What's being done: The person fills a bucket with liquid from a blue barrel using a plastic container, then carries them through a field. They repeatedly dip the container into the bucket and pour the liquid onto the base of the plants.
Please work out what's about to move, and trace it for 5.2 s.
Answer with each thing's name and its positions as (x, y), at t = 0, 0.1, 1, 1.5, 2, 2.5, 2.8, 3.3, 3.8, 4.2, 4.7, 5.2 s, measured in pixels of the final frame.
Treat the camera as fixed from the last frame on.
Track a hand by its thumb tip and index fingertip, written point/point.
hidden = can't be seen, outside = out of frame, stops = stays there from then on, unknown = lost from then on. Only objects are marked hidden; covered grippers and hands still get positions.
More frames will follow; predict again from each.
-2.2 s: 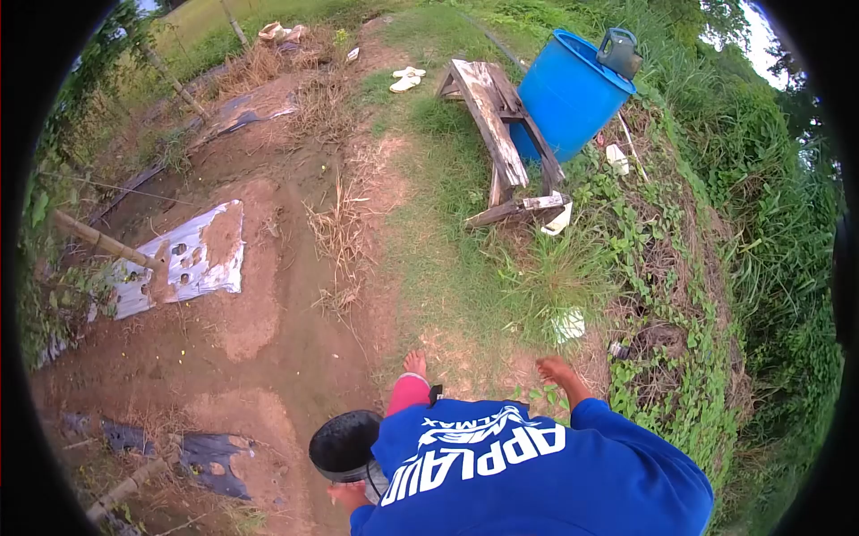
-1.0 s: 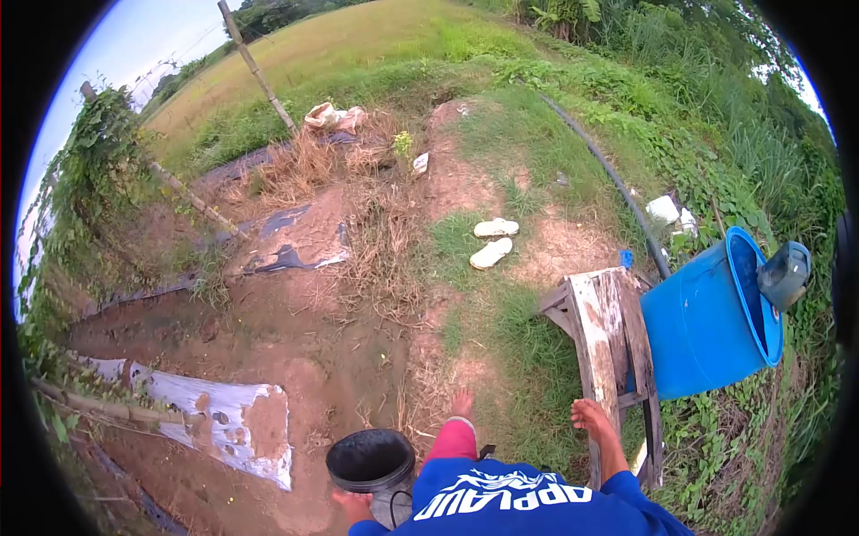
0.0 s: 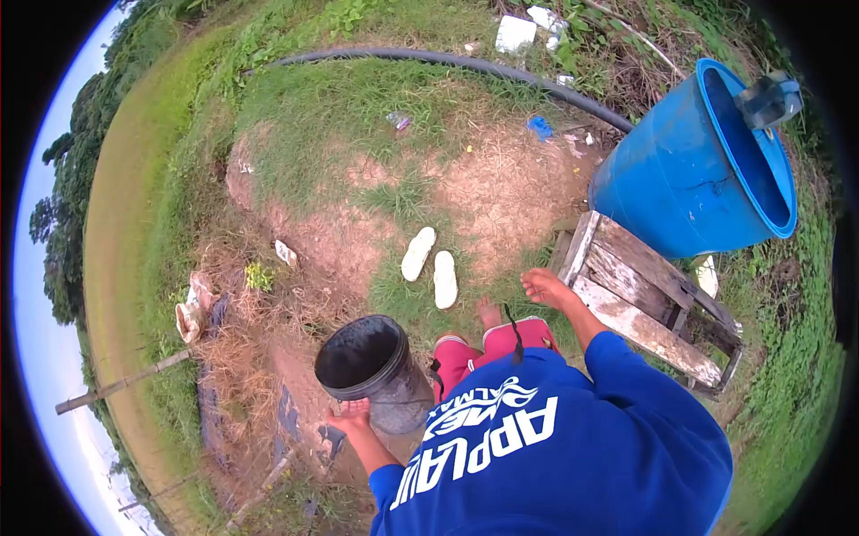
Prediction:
black plastic bucket: (369, 367) (359, 337) (445, 123) (493, 73) (562, 62) (582, 102) (563, 144) (535, 205) (533, 202) (541, 206) (544, 208) (531, 200)
left hand: (326, 411)/(347, 399) (310, 377)/(332, 369) (389, 114)/(407, 130) (450, 38)/(453, 63) (531, 23)/(528, 42) (592, 67)/(579, 82) (586, 110)/(571, 113) (562, 175)/(550, 173) (543, 137)/(535, 137) (536, 127)/(531, 129) (540, 144)/(535, 143) (518, 204)/(523, 209)
right hand: (527, 275)/(526, 279) (529, 261)/(527, 265) (569, 235)/(564, 240) (608, 172)/(599, 177) (605, 175)/(596, 179) (544, 129)/(534, 135) (525, 147)/(518, 140) (500, 190)/(496, 191) (505, 179)/(504, 177) (511, 194)/(504, 194) (516, 213)/(510, 221) (497, 189)/(495, 196)

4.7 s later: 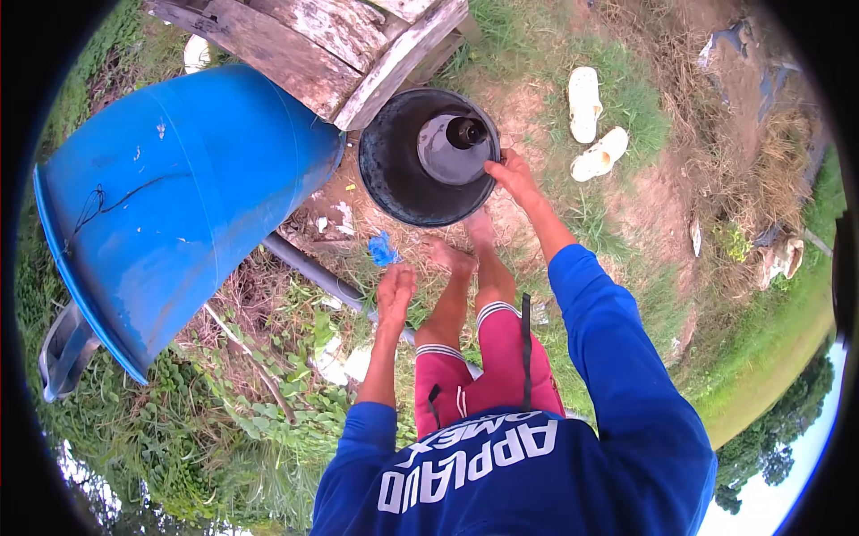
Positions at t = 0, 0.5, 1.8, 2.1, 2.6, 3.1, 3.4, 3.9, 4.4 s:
black plastic bucket: (429, 157) (444, 173) (424, 168) stops
small dark tin can: (466, 133) (466, 133) (270, 67) stops
left hand: (408, 268)/(413, 268) (469, 176)/(460, 164) (272, 90)/(270, 93) (258, 104)/(236, 86) (334, 356)/(337, 347) (325, 368)/(333, 366) (320, 365)/(333, 357) (326, 376)/(336, 383) (308, 391)/(317, 375)
right hand: (484, 165)/(492, 155) (492, 208)/(496, 197) (501, 231)/(504, 232) (525, 255)/(523, 250) (545, 244)/(555, 251) (453, 334)/(476, 314) (458, 353)/(477, 332) (518, 331)/(521, 318) (507, 300)/(506, 289)

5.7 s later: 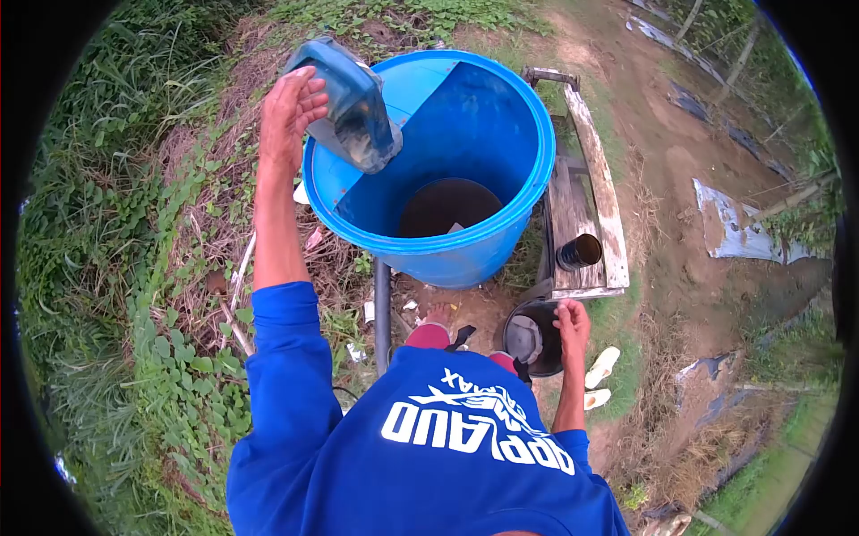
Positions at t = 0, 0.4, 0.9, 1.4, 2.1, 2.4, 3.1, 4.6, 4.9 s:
cut-open blue-grey plastic jug: (345, 105) (351, 104) (360, 104) (390, 159) (456, 301) (447, 299) (421, 284) (424, 280) (433, 282)
large blue plastic barrel: (432, 163) (432, 163) (432, 163) (432, 163) (432, 163) (432, 163) (464, 311) (480, 324) (478, 320)
left hand: (298, 75)/(313, 69) (350, 53)/(341, 44) (315, 49)/(332, 45) (349, 126)/(336, 136) (486, 310)/(473, 289) (473, 306)/(466, 294) (463, 314)/(460, 309) (459, 310)/(455, 299) (473, 300)/(467, 287)
right hand: (563, 306)/(561, 305) (443, 220)/(446, 212) (429, 232)/(442, 239) (445, 277)/(454, 285) (455, 394)/(462, 395) (447, 410)/(454, 407) (437, 429)/(441, 419) (440, 443)/(434, 432) (431, 443)/(431, 435)

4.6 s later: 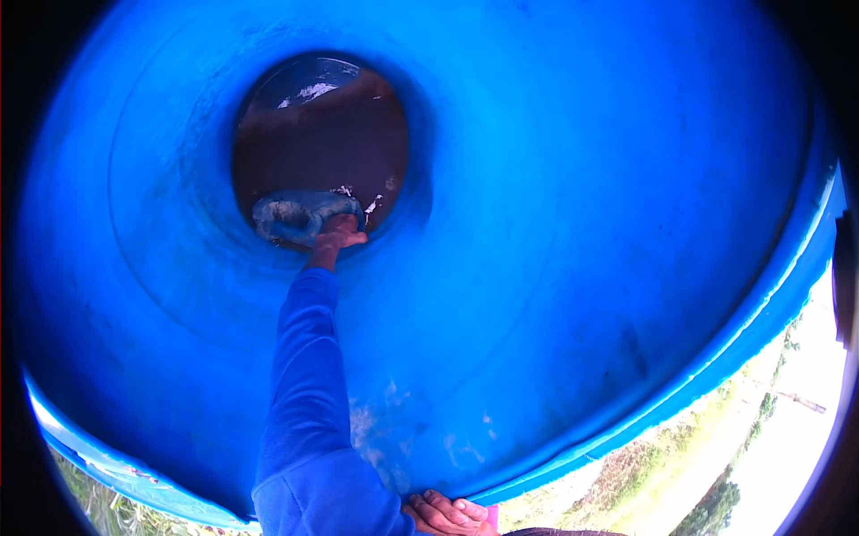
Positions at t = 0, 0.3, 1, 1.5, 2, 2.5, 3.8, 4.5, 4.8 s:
cut-open blue-grey plastic jug: (303, 217) (313, 212) (359, 244) (306, 233) (190, 215) (220, 217) (290, 225) (312, 220) (319, 221)
large blue plastic barrel: (403, 248) (392, 221) (296, 301) (292, 331) (299, 326) (313, 320) (426, 213) (432, 196) (430, 199)
left hand: (364, 239)/(353, 225) (376, 213)/(363, 199) (383, 228)/(367, 202) (332, 212)/(325, 202) (323, 241)/(325, 220) (336, 239)/(330, 218) (363, 242)/(360, 242) (374, 239)/(362, 225) (388, 240)/(375, 223)
right hand: (422, 513)/(402, 502) (406, 519)/(399, 509) outside/(432, 534) outside/(432, 532) outside/(429, 531) outside/(423, 528) (430, 520)/(422, 504) (425, 513)/(420, 495) (422, 518)/(416, 498)

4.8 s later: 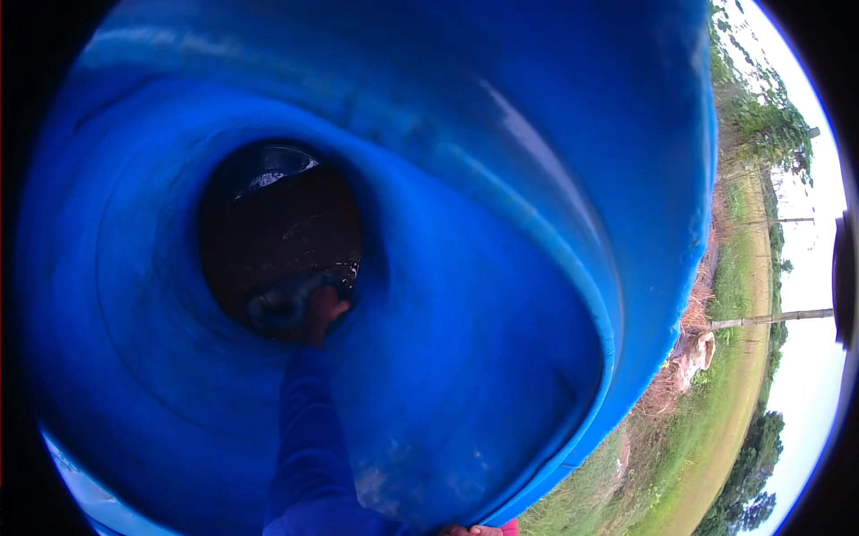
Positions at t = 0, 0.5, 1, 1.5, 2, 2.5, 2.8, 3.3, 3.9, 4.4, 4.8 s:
cut-open blue-grey plastic jug: (285, 304) (327, 286) (367, 409) hidden hidden hidden (749, 397) (549, 378) (547, 404) (526, 428) (535, 435)
large blue plastic barrel: (356, 275) (244, 366) (277, 462) (379, 299) stops
left hand: (349, 307)/(334, 294) (320, 293)/(313, 285) (322, 378)/(327, 390) unknown
right hand: outside/(424, 526) outside outside outside outside outside outside outside outside outside outside

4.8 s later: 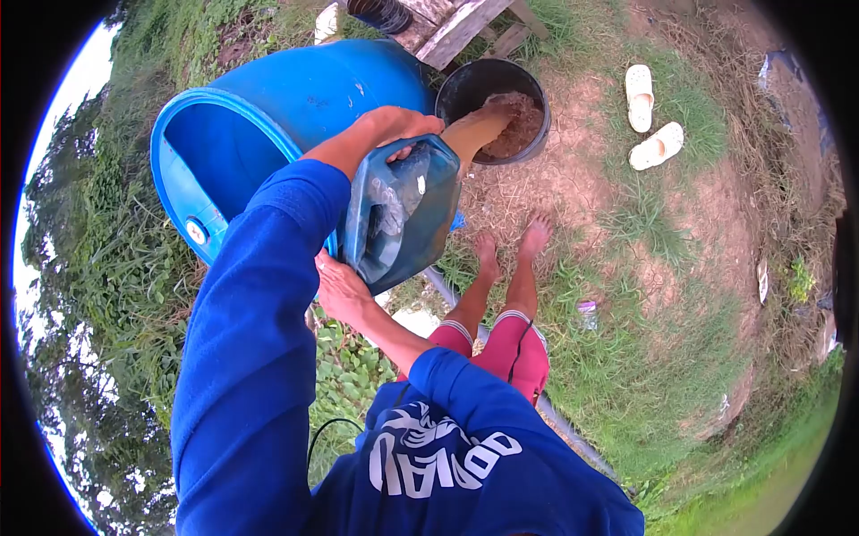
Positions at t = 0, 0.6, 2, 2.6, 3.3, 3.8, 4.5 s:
cut-open blue-grey plastic jug: (400, 212) (415, 205) (245, 214) (359, 162) (367, 161) (363, 159) (371, 151)
large blue plastic barrel: (275, 134) (275, 134) (250, 193) (286, 179) (323, 156) stops
left hand: (445, 127)/(420, 150) (458, 123)/(438, 138) (223, 193)/(235, 202) (393, 162)/(391, 158) (411, 157)/(409, 151) (405, 156)/(402, 152) (406, 144)/(405, 140)
right hand: (322, 287)/(319, 261) (328, 294)/(320, 269) (320, 302)/(316, 275) (343, 301)/(342, 284) (389, 314)/(378, 297) (384, 309)/(390, 300) (382, 315)/(386, 300)

